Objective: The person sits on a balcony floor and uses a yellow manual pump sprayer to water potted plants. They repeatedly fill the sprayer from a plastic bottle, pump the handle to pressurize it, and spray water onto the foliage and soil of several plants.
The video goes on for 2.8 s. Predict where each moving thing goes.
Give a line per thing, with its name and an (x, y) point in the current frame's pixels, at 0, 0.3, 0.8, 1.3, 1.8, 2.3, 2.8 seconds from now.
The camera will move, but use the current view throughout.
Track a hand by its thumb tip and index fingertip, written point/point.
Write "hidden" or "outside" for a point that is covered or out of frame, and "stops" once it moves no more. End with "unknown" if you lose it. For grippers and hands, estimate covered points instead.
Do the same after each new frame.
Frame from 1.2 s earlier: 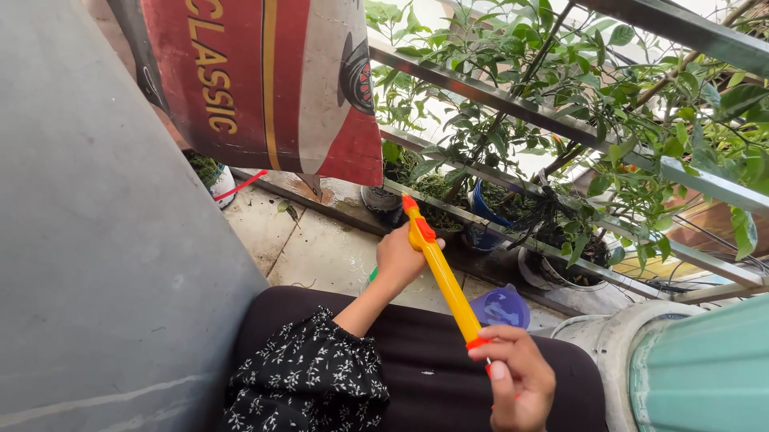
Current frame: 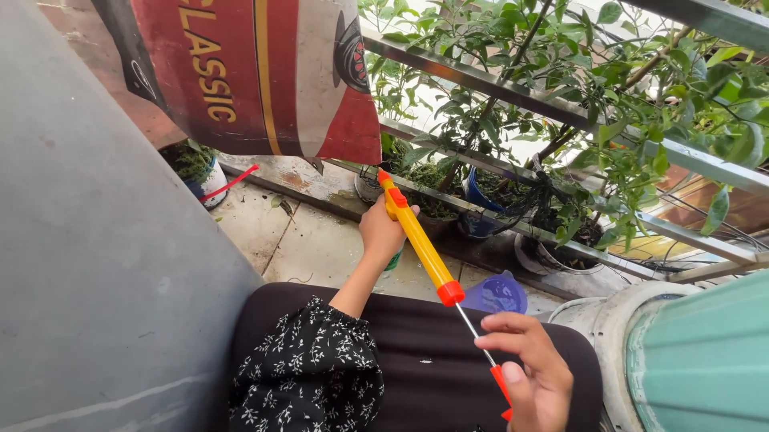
yellow pump sprayer with attached bottle: (421, 244) (424, 252) (433, 264) (411, 249) (448, 289) (468, 299) (465, 298)
left hand: (417, 206)/(402, 207) (419, 215)/(406, 216) (428, 226)/(415, 224) (419, 204)/(403, 206) (441, 259)/(435, 240) (440, 261)/(450, 235) (435, 238)/(441, 228)
right hand: (512, 365)/(480, 348) (494, 353)/(465, 338) (475, 340)/(451, 330) (484, 293)/(452, 278) (449, 247)/(439, 233) (468, 250)/(455, 238) (467, 255)/(450, 235)

